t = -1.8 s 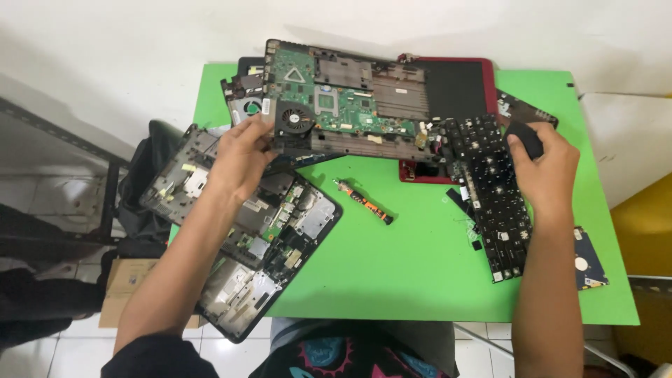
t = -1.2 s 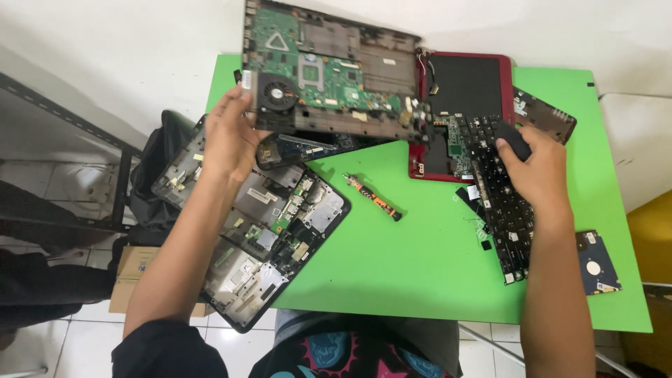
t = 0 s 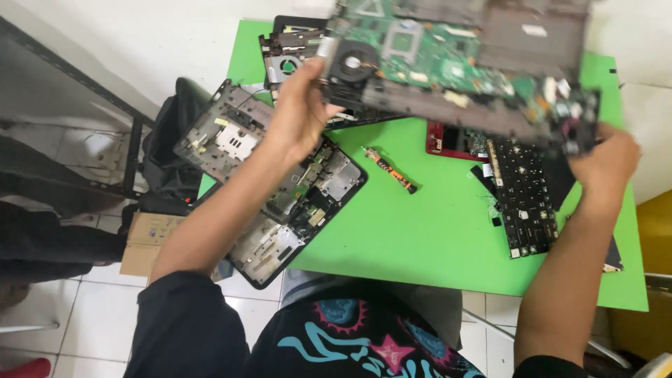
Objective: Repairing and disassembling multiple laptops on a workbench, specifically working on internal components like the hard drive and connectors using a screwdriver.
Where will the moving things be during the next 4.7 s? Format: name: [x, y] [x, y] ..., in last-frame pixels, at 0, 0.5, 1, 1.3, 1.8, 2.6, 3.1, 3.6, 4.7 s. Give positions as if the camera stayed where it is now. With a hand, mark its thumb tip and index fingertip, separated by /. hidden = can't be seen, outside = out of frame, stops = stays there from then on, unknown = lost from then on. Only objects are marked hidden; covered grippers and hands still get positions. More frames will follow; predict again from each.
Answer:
laptop base with green motherboard: [457, 63] [518, 121] [537, 114] [536, 108] [527, 106] [508, 102] stops
black and silver hard drive caddy: hidden [334, 83] [349, 91] [360, 109] [382, 144] [372, 175] [373, 176] [369, 177] [375, 162]
hard drive with white label: [612, 255] [612, 255] [612, 255] [612, 255] [612, 255] [612, 255] [581, 224] [460, 183] [364, 85]
orange and black screwdriver: [391, 171] [391, 171] [391, 171] [391, 171] [391, 171] [391, 171] [391, 171] [391, 171] [412, 150]
left hand: [321, 64]/[337, 63] [389, 90]/[397, 84] [354, 115]/[345, 91] [346, 73]/[338, 73] [391, 146]/[379, 142] [378, 188]/[384, 164] [374, 192]/[381, 164] [396, 170]/[400, 144] [342, 89]/[350, 74]
right hand: [567, 136]/[579, 135] [638, 143]/[628, 124] [606, 134]/[606, 133] [599, 133]/[594, 123] [580, 139]/[583, 132] [633, 162]/[603, 164] [574, 234]/[593, 204] [501, 190]/[488, 147] [410, 158]/[409, 148]

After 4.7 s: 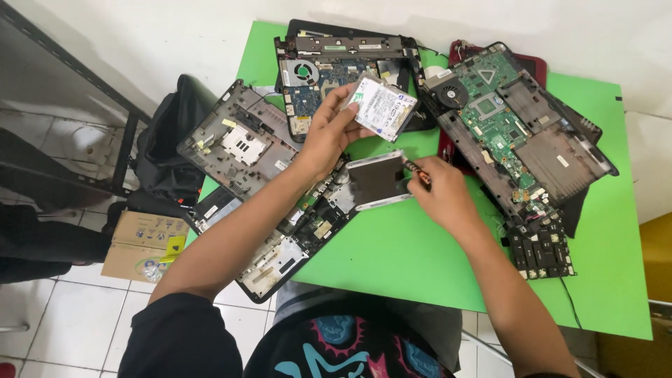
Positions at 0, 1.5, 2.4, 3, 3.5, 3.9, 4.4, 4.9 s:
black and silver hard drive caddy: [378, 181] [399, 190] [426, 173] [409, 183] [420, 173] [418, 166] [407, 151] [391, 127]
hard drive with white label: [381, 107] [369, 182] [398, 159] [402, 151] [408, 162] [394, 148] [386, 138] [366, 118]
orange and black screwdriver: [418, 172] [428, 158] [466, 151] [471, 151] [476, 153] [473, 151] [463, 149] [402, 188]
left hand: [351, 106]/[360, 91] [392, 160]/[386, 168] [385, 140]/[390, 142] [387, 143]/[387, 124] [399, 150]/[392, 140] [387, 136]/[384, 134] [375, 126]/[375, 121] [351, 102]/[352, 93]
right hand: [414, 178]/[413, 169] [420, 168]/[421, 166] [441, 153]/[452, 153] [445, 153]/[451, 155] [450, 153]/[464, 156] [448, 155]/[462, 157] [438, 154]/[449, 158] [405, 203]/[407, 189]

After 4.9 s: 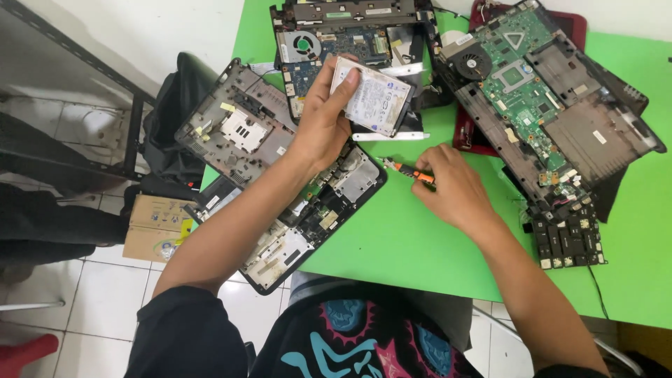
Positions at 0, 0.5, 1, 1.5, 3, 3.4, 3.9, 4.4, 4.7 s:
black and silver hard drive caddy: [402, 105] [415, 139] [445, 124] [432, 160] [407, 214] [410, 224] stops
hard drive with white label: [372, 97] [396, 123] [389, 135] [402, 164] [407, 214] [410, 225] stops
orange and black screwdriver: [414, 173] [432, 180] [432, 180] [432, 180] hidden [433, 185] [436, 159] [439, 137] [440, 137]
left hand: [355, 78]/[356, 68] [381, 99]/[386, 99] [399, 123]/[391, 123] [426, 166]/[426, 139] [385, 194]/[395, 180] [392, 205]/[401, 189] [402, 169]/[400, 163] [403, 141]/[410, 122] [405, 138]/[413, 123]
right hand: [418, 186]/[420, 171] [439, 157]/[431, 148] [464, 137]/[465, 120] [440, 154]/[430, 148] [414, 212]/[404, 185] [414, 194]/[415, 184] [424, 164]/[422, 155] [436, 142]/[433, 131] [437, 142]/[434, 130]

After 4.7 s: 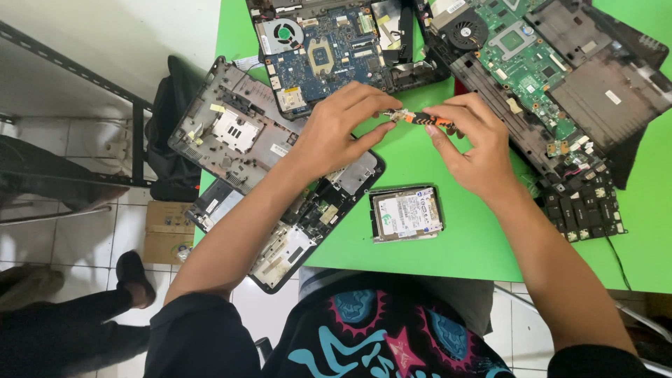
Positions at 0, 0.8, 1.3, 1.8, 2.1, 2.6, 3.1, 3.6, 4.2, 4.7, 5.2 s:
orange and black screwdriver: [426, 120] [431, 118] [430, 118] [430, 121] [432, 122] [430, 123] [428, 125] [430, 123] [427, 132] [431, 137] [425, 138]
left hand: [395, 123]/[401, 106] [392, 116]/[395, 103] [387, 114]/[392, 109] [389, 113]/[394, 108] [389, 112]/[401, 106] [391, 115]/[402, 109] [393, 120]/[399, 116] [395, 119]/[399, 111] [396, 137]/[397, 113] [397, 142]/[400, 127] [394, 138]/[402, 120]
right hand: [429, 123]/[425, 110] [432, 121]/[427, 109] [431, 122]/[427, 111] [429, 124]/[424, 113] [429, 125]/[425, 116] [429, 129]/[422, 119] [426, 127]/[421, 120] [431, 124]/[422, 119] [435, 136]/[426, 126] [454, 148]/[437, 148] [444, 157]/[434, 138]

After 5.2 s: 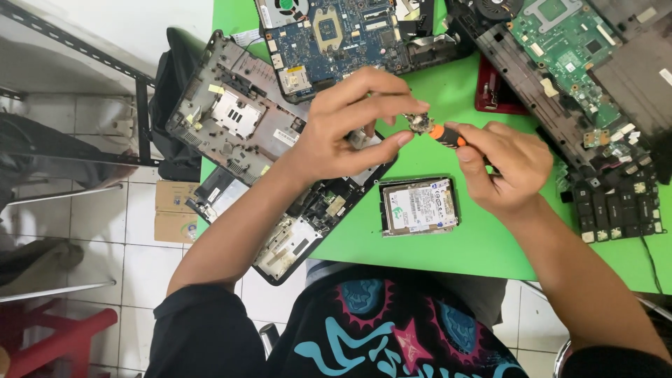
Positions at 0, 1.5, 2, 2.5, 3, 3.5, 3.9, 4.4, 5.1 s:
orange and black screwdriver: [447, 135] [443, 130] [454, 115] [457, 116] [458, 124] [456, 125] [453, 129] [453, 119] [457, 120]
left hand: [410, 130]/[420, 110] [393, 110]/[394, 108] [393, 90]/[402, 82] [403, 99]/[402, 64] [407, 115]/[405, 86] [408, 119]/[405, 95] [400, 119]/[409, 113] [407, 110]/[417, 104] [403, 114]/[411, 99]
right hand: [466, 150]/[455, 127] [453, 123]/[449, 130] [469, 108]/[462, 123] [472, 109]/[459, 112] [473, 115]/[460, 118] [470, 118]/[457, 120] [464, 122]/[456, 120] [464, 111]/[455, 121] [469, 109]/[459, 124]

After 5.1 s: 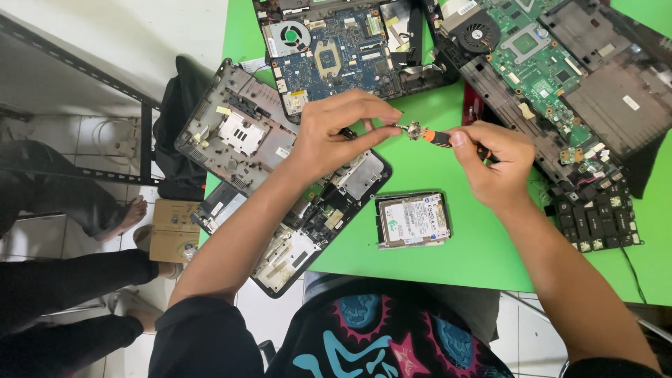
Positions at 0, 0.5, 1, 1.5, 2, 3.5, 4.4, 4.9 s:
black and silver hard drive caddy: [412, 219] [412, 219] [412, 219] [412, 219] [412, 219] [412, 219] [435, 215] [430, 214]
hard drive with white label: [414, 219] [414, 219] [414, 219] [414, 219] [414, 219] [414, 219] [437, 215] [431, 213]
orange and black screwdriver: [444, 139] [446, 136] [446, 137] [444, 138] [441, 136] [492, 107] [506, 105] [505, 106]
left hand: [396, 133]/[402, 119] [394, 131]/[398, 118] [392, 127]/[398, 120] [396, 129]/[401, 118] [396, 124]/[400, 113] [420, 187]/[414, 116] [416, 251]/[443, 188] [415, 236]/[434, 186]
right hand: [454, 130]/[446, 143] [460, 127]/[450, 139] [458, 128]/[448, 137] [454, 132]/[447, 136] [447, 135]/[442, 137] [513, 103]/[495, 101] [520, 99]/[501, 101] [519, 101]/[503, 103]

